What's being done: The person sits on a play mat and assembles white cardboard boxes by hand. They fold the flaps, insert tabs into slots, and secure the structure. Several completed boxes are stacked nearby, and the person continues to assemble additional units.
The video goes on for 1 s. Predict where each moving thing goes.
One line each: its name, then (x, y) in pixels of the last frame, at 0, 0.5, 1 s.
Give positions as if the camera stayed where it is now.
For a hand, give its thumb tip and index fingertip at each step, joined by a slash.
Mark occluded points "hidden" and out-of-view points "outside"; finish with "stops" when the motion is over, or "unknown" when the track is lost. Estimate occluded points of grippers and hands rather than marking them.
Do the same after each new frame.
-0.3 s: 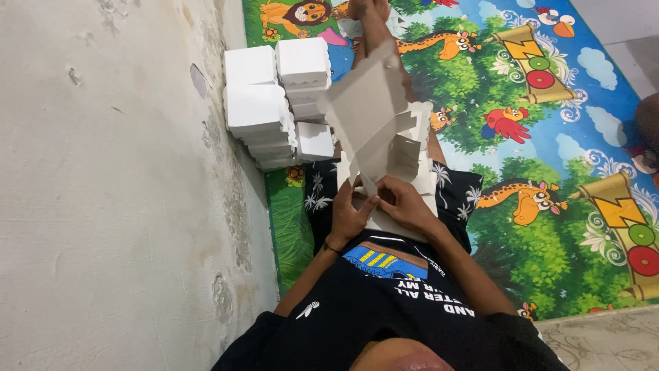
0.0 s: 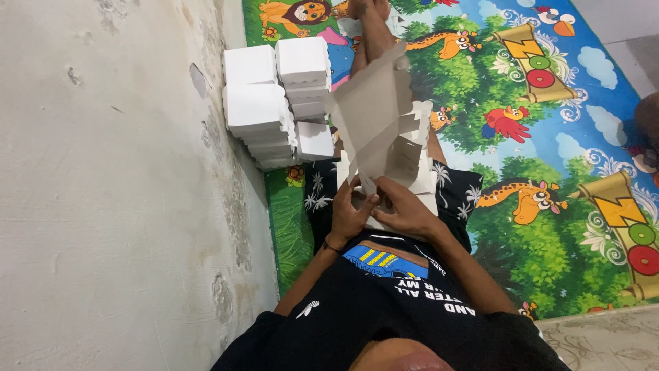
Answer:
partly folded white cardboard box: (379, 129) (332, 167) (348, 194)
left hand: (378, 194)/(365, 172) (374, 192)/(353, 175) (377, 223)/(374, 219)
right hand: (369, 210)/(370, 194) (373, 200)/(366, 194) (355, 221)/(359, 196)

